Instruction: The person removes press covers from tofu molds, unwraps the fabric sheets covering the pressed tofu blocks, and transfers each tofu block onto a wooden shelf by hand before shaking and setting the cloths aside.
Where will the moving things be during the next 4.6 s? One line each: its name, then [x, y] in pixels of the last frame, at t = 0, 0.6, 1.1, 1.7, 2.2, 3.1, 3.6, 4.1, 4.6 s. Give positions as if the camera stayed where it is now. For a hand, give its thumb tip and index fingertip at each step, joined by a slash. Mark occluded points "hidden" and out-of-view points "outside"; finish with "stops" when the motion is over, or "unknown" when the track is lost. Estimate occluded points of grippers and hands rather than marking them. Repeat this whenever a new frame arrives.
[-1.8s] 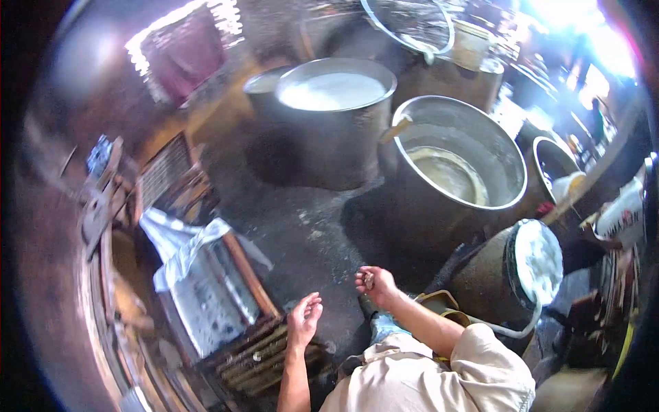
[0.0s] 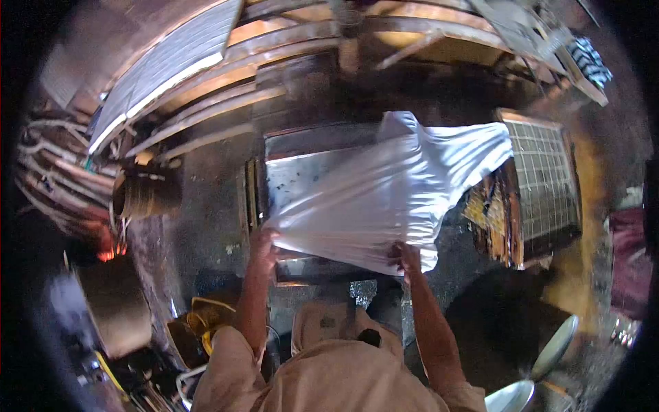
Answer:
white cloth: [386, 196] [393, 188] [395, 185] [403, 192] [513, 225] [560, 181] [537, 202] stops
metal press cover: [309, 185] [309, 185] [309, 185] [309, 185] [309, 185] [347, 222] [344, 217] [356, 224] [494, 194]
left hand: [290, 234]/[288, 230] [350, 238]/[356, 242] [358, 244]/[352, 243] [400, 287]/[392, 286] outside/[544, 406] [340, 297]/[337, 292] [285, 275]/[279, 272] [271, 294]/[271, 291] [421, 243]/[416, 242]
right hand: [401, 241]/[395, 248] [387, 233]/[386, 239] [381, 242]/[389, 236] [405, 282]/[410, 277] [523, 283]/[528, 266] [579, 188]/[581, 175] [420, 267]/[425, 260] [464, 260]/[459, 258] [566, 264]/[559, 264]

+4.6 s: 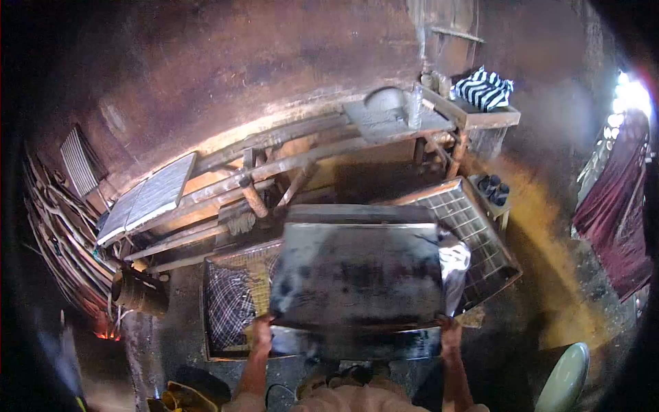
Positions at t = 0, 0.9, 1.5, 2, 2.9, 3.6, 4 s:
metal press cover: [357, 278] [437, 252] [430, 250] stops
woven bamboo mat: [257, 283] [257, 283] [257, 283] [257, 283] [257, 283] [315, 236] [406, 215]
dark plaid cloth: [231, 304] [231, 304] [208, 304] [154, 314] [261, 277] [188, 314] [188, 314]
left hand: [266, 318]/[267, 318] [293, 312]/[297, 315] [225, 341]/[223, 336] [183, 343]/[182, 344] [212, 330]/[203, 327] [241, 243]/[243, 240] [277, 242]/[283, 222]
right hand: [441, 317]/[437, 319] [484, 300]/[494, 301] [239, 288]/[244, 277] [169, 292]/[167, 289] [328, 301]/[331, 299] [325, 330]/[318, 326] [483, 316]/[494, 295]

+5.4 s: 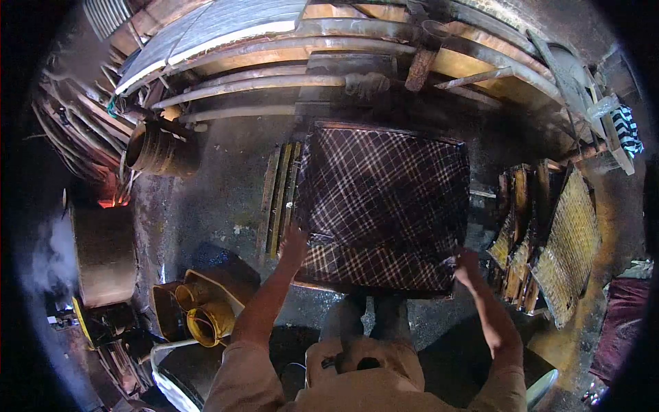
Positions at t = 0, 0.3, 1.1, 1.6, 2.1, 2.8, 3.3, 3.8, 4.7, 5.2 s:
dark plaid cloth: [381, 209] [384, 206] [388, 190] [382, 227] [348, 233] [370, 320] [371, 287] [375, 293] [286, 234] [360, 288]
left hand: [303, 241]/[302, 234] [304, 231]/[297, 226] [294, 57]/[300, 52] [319, 165]/[315, 146] [369, 237]/[376, 215] [275, 347]/[277, 343] [282, 268]/[280, 267] [296, 185]/[294, 194] [263, 247]/[257, 249] [303, 292]/[291, 281]
right hand: [457, 262]/[458, 254] [492, 211]/[499, 192] [498, 87]/[505, 77] [466, 177]/[464, 162] [443, 287]/[440, 277] [462, 369]/[462, 365] [465, 286]/[464, 279] [471, 207]/[473, 204] [460, 272]/[459, 269] [451, 267]/[456, 263]

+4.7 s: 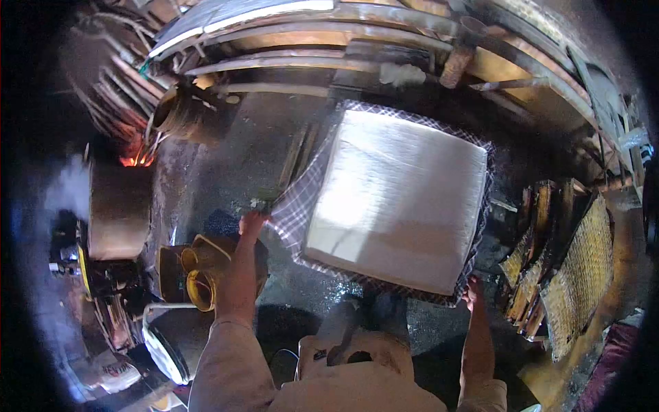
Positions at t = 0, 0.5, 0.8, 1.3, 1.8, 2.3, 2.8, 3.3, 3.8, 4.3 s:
dark plaid cloth: [299, 211] [359, 282] [296, 208] [405, 121] stops
dark wooden board with battens: [291, 160] [291, 160] [291, 160] [289, 185] [261, 184] [341, 215] [392, 221] [405, 199] [404, 190] [388, 190]
left hand: [272, 220]/[266, 221] [305, 272]/[295, 259] [294, 270]/[286, 253] [240, 259]/[239, 253] [224, 259]/[230, 256] [254, 259]/[258, 261] [297, 246]/[294, 248] [320, 218]/[306, 207] [362, 201]/[350, 176] [351, 193]/[338, 173]
right hand: [468, 280]/[467, 278] [460, 272]/[466, 269] [287, 197]/[292, 190] [279, 211]/[289, 206] [250, 168]/[258, 165] [426, 295]/[429, 298] [455, 297]/[453, 304] [475, 259]/[482, 256] [456, 217]/[468, 201] [441, 179]/[459, 165]

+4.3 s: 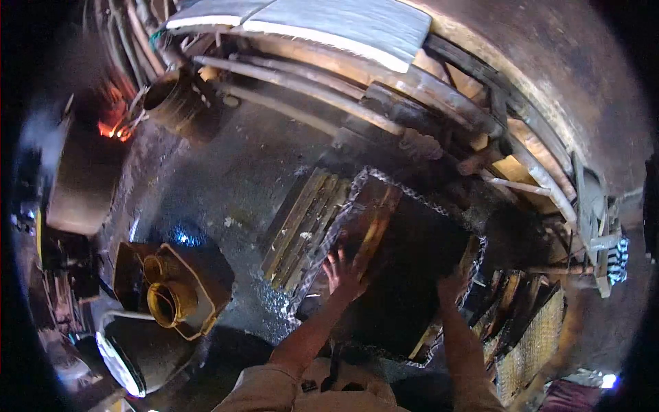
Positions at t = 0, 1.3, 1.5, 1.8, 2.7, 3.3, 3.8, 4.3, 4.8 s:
dark plaid cloth: [396, 187] [351, 259] [358, 262] [354, 260] [405, 303] [420, 350] [381, 381] [322, 337] [344, 364]
dark wooden board with battens: [391, 270] [419, 284] [419, 284] [416, 280] [447, 305] [471, 307] [471, 346] hidden hidden
dark square wooden tofu mold: [389, 270] [389, 270] [389, 270] [389, 270] [419, 300] [438, 312] [447, 319] [376, 277] [373, 296]
left hand: [366, 276]/[358, 254] [367, 341]/[362, 337] [339, 282]/[327, 270] [329, 254]/[313, 253] [462, 338]/[466, 322] [483, 367]/[490, 349] [368, 360]/[382, 345] [301, 343]/[301, 339] [327, 355]/[322, 330]
right hand: [443, 274]/[462, 265] [439, 222]/[449, 221] [472, 264]/[479, 261] [431, 337]/[428, 336] [454, 361]/[448, 359] [498, 364]/[493, 358] outside/[383, 408] [294, 358]/[289, 341] [398, 352]/[410, 339]

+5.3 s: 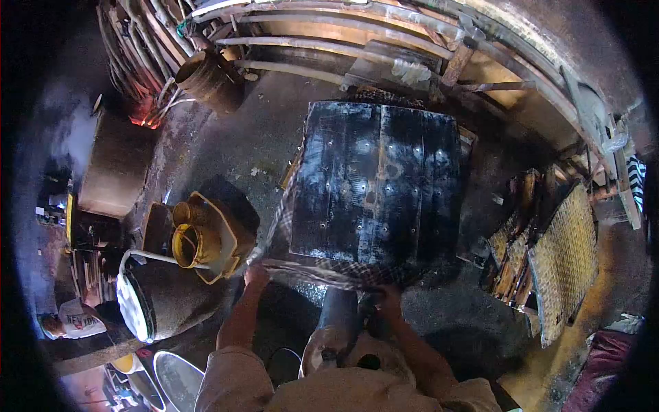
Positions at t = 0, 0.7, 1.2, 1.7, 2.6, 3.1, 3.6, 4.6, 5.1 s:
dark plaid cloth: [329, 273] hidden hidden hidden [380, 174] stops
dark square wooden tofu mold: [378, 185] [380, 185] [378, 181] [384, 180] [600, 277] hidden [593, 266] [587, 276] [586, 259]
left hand: [266, 273]/[266, 265] [320, 112]/[312, 110] [291, 172]/[303, 168] [310, 165]/[307, 164] [429, 263]/[442, 252] [633, 272]/[632, 283] [547, 291]/[548, 300] [564, 280]/[566, 244] [431, 215]/[427, 202]
right hand: [375, 293]/[378, 288] [454, 216]/[459, 210] [455, 189]/[451, 206] [460, 180]/[455, 193] unknown

